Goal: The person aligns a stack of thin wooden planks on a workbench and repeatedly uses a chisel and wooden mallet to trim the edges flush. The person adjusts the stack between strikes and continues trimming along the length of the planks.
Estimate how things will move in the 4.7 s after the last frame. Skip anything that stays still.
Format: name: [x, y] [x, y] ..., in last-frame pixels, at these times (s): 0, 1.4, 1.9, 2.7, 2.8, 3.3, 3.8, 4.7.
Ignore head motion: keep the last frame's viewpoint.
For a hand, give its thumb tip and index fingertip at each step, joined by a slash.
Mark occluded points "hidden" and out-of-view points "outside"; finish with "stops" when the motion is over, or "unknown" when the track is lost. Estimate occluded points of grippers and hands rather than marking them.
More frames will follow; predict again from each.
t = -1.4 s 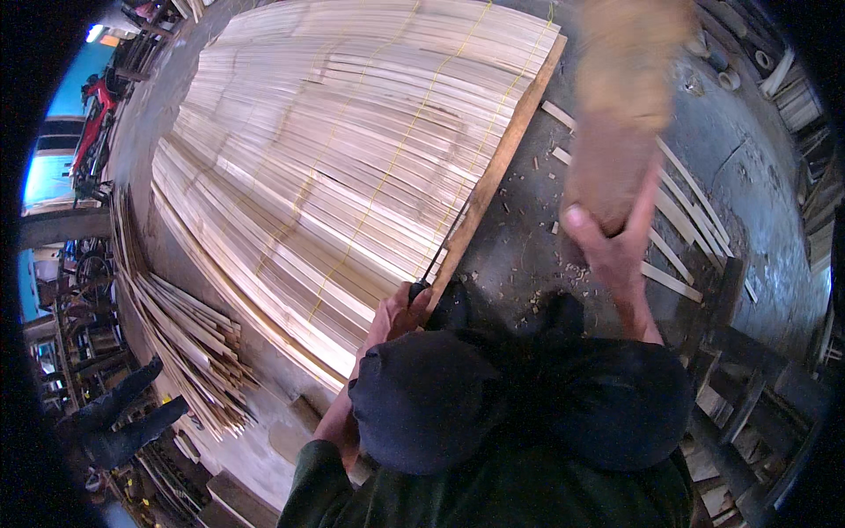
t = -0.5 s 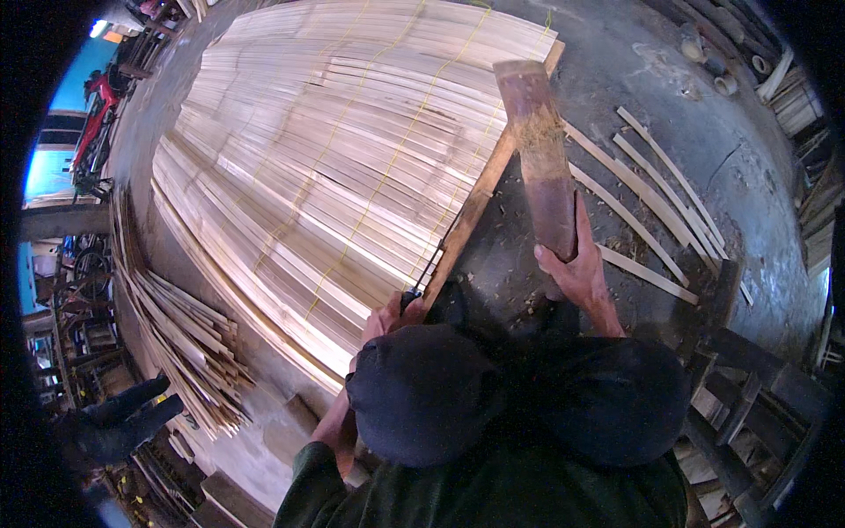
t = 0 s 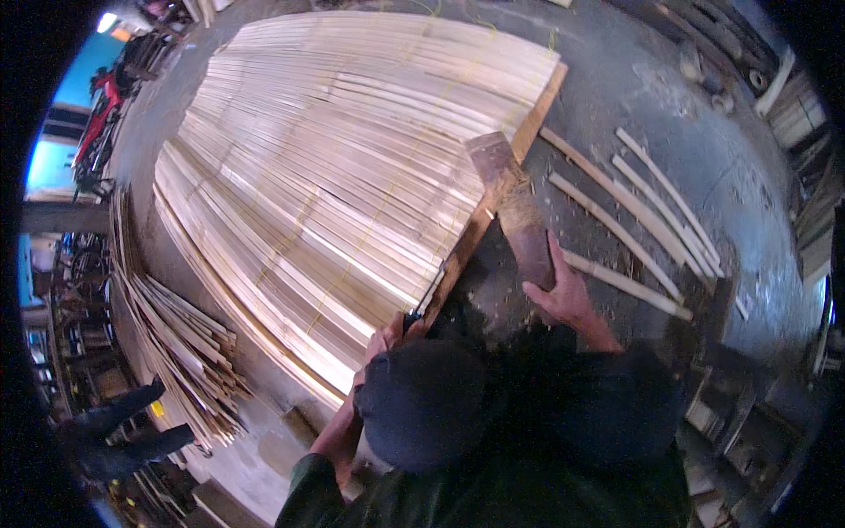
thick bamboo mallet: [514, 209] [500, 206] [520, 198] [643, 192] [641, 189] [633, 195] [527, 205] [630, 212]
black-handled machete: [424, 301] [417, 309] [417, 310] hidden hidden hidden hidden [525, 272]
right hand: [528, 281]/[548, 229] [522, 284]/[543, 226] [526, 279]/[561, 221] [564, 279]/[631, 188] [580, 277]/[648, 182] [538, 294]/[559, 215] [538, 292]/[567, 240] [612, 235]/[616, 220]

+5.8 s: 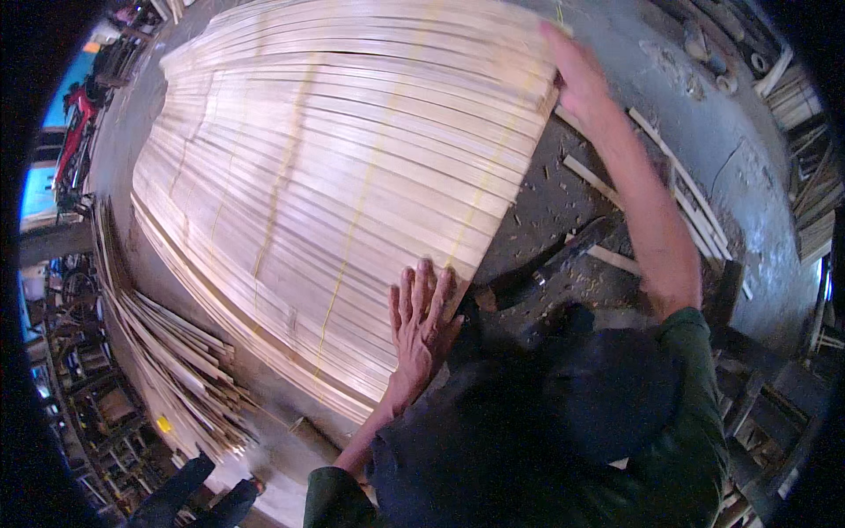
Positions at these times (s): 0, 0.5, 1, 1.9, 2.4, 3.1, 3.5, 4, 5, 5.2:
black-handled machete: [544, 271] [544, 271] [544, 271] [544, 271] [544, 271] [544, 271] [544, 271] [550, 271] [508, 180] [497, 200]
mat of bamboo slats tied with yellow string: [330, 191] [352, 168] [360, 156] [348, 166] [341, 160] [335, 164] [345, 152] [333, 146] stops
left hand: [457, 319]/[444, 270] [431, 336]/[425, 308] [441, 242]/[430, 212] [403, 247]/[413, 206] [376, 275]/[375, 247] [491, 117]/[483, 85] [514, 94]/[504, 61] [501, 80]/[489, 52] [518, 220]/[518, 229] [511, 226]/[508, 233]
right hand: [540, 23]/[527, 33] [536, 112]/[533, 121] [448, 264]/[453, 270] [557, 92]/[556, 107] [524, 66]/[527, 75] [453, 227]/[453, 192] [464, 198]/[461, 168] [514, 300]/[516, 285] [509, 299]/[498, 275] [526, 298]/[518, 261]

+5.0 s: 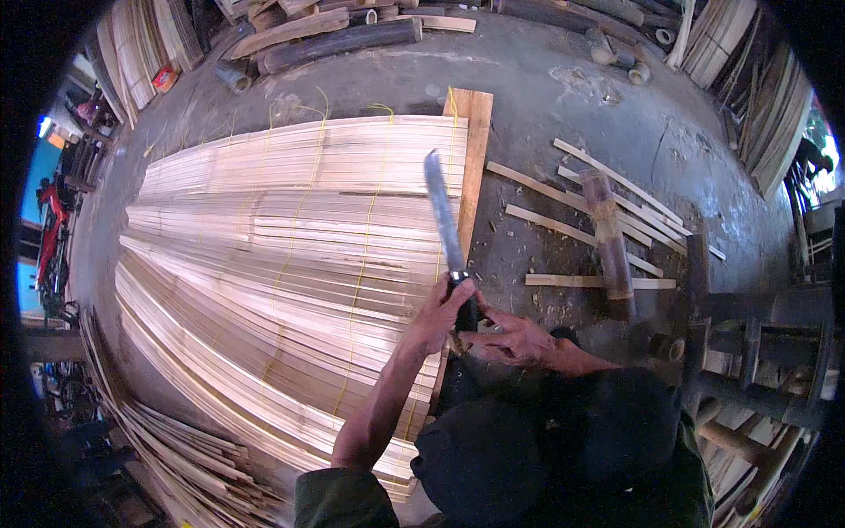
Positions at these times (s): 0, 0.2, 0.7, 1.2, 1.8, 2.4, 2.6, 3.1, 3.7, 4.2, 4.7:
thick bamboo mallet: [609, 240] [609, 240] [608, 231] [611, 238] [606, 237] [590, 183] [633, 63] [511, 75] [508, 43] [497, 107] [552, 183]
black-handled machete: [450, 248] [448, 269] [444, 239] [489, 163] [480, 152] [481, 152] [484, 146] [490, 145] [474, 149] [470, 150] [463, 171]
left hand: [469, 280]/[473, 287] [465, 287]/[466, 292] [443, 280]/[429, 289] [466, 195]/[461, 219] [459, 179]/[454, 207] [463, 170]/[455, 202] [465, 168]/[460, 201] [468, 169]/[465, 196] [467, 188]/[449, 191] [458, 176]/[446, 203] [455, 198]/[442, 199]
right hand: [483, 350]/[466, 332] [499, 343]/[480, 315] [602, 296]/[625, 256] [608, 277]/[614, 264] [599, 279]/[609, 261] [584, 249]/[609, 213] [607, 92]/[652, 63] [530, 136]/[545, 90] [531, 112]/[550, 66] [518, 140]/[537, 94] [551, 219]/[565, 197]

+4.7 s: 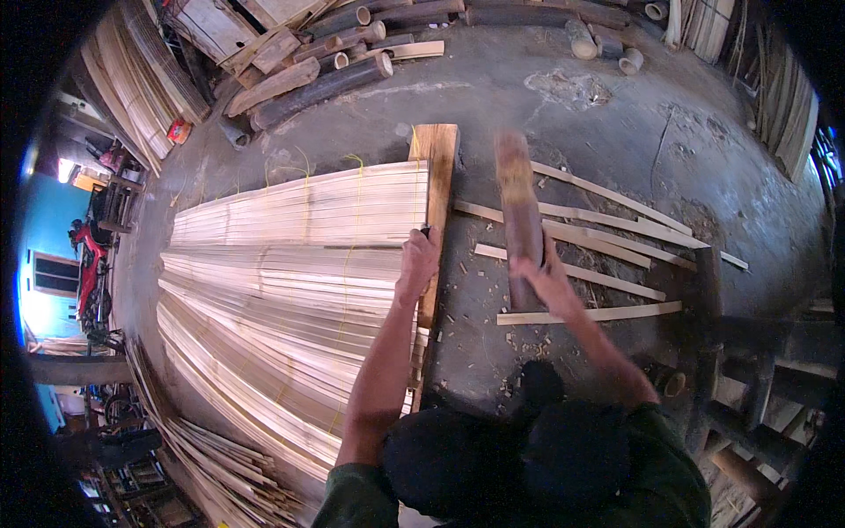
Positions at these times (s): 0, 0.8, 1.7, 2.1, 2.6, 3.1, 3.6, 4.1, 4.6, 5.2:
thick bamboo mallet: [520, 218] [482, 267] [503, 105] [449, 155] [519, 220] [511, 218] [517, 220] [544, 43] [467, 174] [502, 201]
black-handled machete: [426, 218] [425, 217] [419, 213] [423, 216] [426, 215] [419, 223] [423, 233] [422, 238] [431, 241] [420, 251]
left hand: [435, 237]/[425, 239] [432, 234]/[431, 240] [429, 228]/[423, 246] [429, 224]/[428, 255] [434, 231]/[426, 239] [429, 236]/[410, 248] [429, 242]/[427, 270] [423, 251]/[420, 278] [440, 256]/[424, 260] [428, 261]/[422, 283]
right hand: [515, 260]/[542, 227] [492, 222]/[467, 222] [529, 207]/[565, 140] [484, 197]/[492, 142] [521, 269]/[545, 229] [518, 276]/[542, 233] [521, 276]/[544, 234] [478, 144]/[548, 69] [493, 248]/[511, 194] [516, 276]/[541, 222]

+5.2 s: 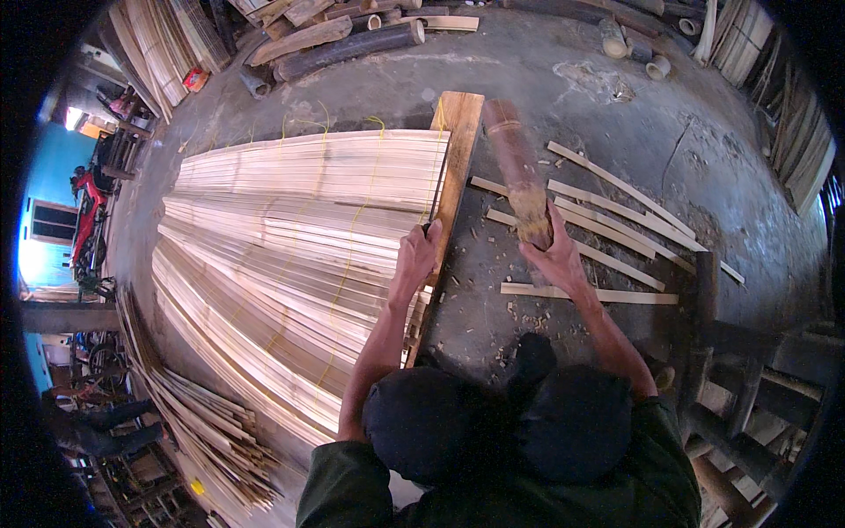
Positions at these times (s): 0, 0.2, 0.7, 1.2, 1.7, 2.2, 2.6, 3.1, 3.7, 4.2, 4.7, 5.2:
thick bamboo mallet: [519, 172] [513, 117] [472, 155] [501, 171] [469, 172] [506, 187] [509, 156] [469, 194] [505, 198] [576, 124] [492, 193] [504, 208]
black-handled machete: [432, 211] [430, 212] [432, 225] [430, 227] [428, 234] [422, 236] [421, 246] [421, 255] [420, 260] [414, 273] [415, 255] [412, 271]
left hand: [439, 221]/[429, 243] [435, 224]/[428, 247] [440, 236]/[428, 247] [437, 238]/[427, 256] [436, 243]/[429, 265] [428, 244]/[421, 270] [423, 259]/[414, 279] [425, 258]/[413, 277] [424, 269]/[415, 288] [421, 280]/[411, 298] [417, 271]/[411, 295] [416, 285]/[410, 306]
right hand: [525, 245]/[554, 198] [517, 214]/[558, 156] [504, 234]/[519, 183] [514, 246]/[542, 195] [498, 241]/[511, 191] [511, 257]/[541, 210] [515, 242]/[550, 187] [495, 260]/[511, 208] [517, 273]/[543, 221] [509, 224]/[563, 162] [510, 271]/[534, 220] [512, 284]/[540, 235]

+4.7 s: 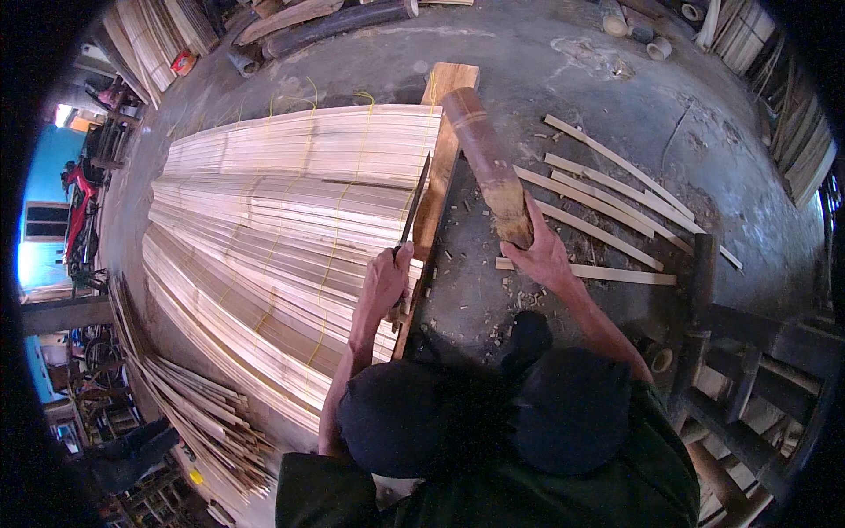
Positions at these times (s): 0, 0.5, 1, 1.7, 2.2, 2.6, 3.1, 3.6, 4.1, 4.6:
thick bamboo mallet: [487, 165] [499, 181] [500, 187] [610, 126] [488, 170] [491, 185] [450, 211] [542, 209] [564, 217] [567, 213]
black-handled machete: [407, 230] [403, 246] [404, 250] [409, 264] [407, 251] [402, 267] [403, 279] [419, 288] [464, 259] [478, 273]
left hand: [409, 246]/[402, 272] [407, 260]/[402, 283] [409, 262]/[404, 285] [413, 275]/[407, 291] [410, 265]/[404, 286] [408, 278]/[398, 296] [410, 282]/[404, 300] [426, 298]/[414, 304] [459, 285]/[441, 288] [427, 224]/[387, 189]
right hand: [506, 247]/[531, 193] [508, 260]/[537, 210] [507, 265]/[537, 216] [496, 232]/[546, 171] [500, 257]/[528, 203] [507, 268]/[534, 215] [495, 280]/[505, 225] [540, 278]/[572, 236] [561, 282]/[591, 244] [528, 237]/[527, 225]

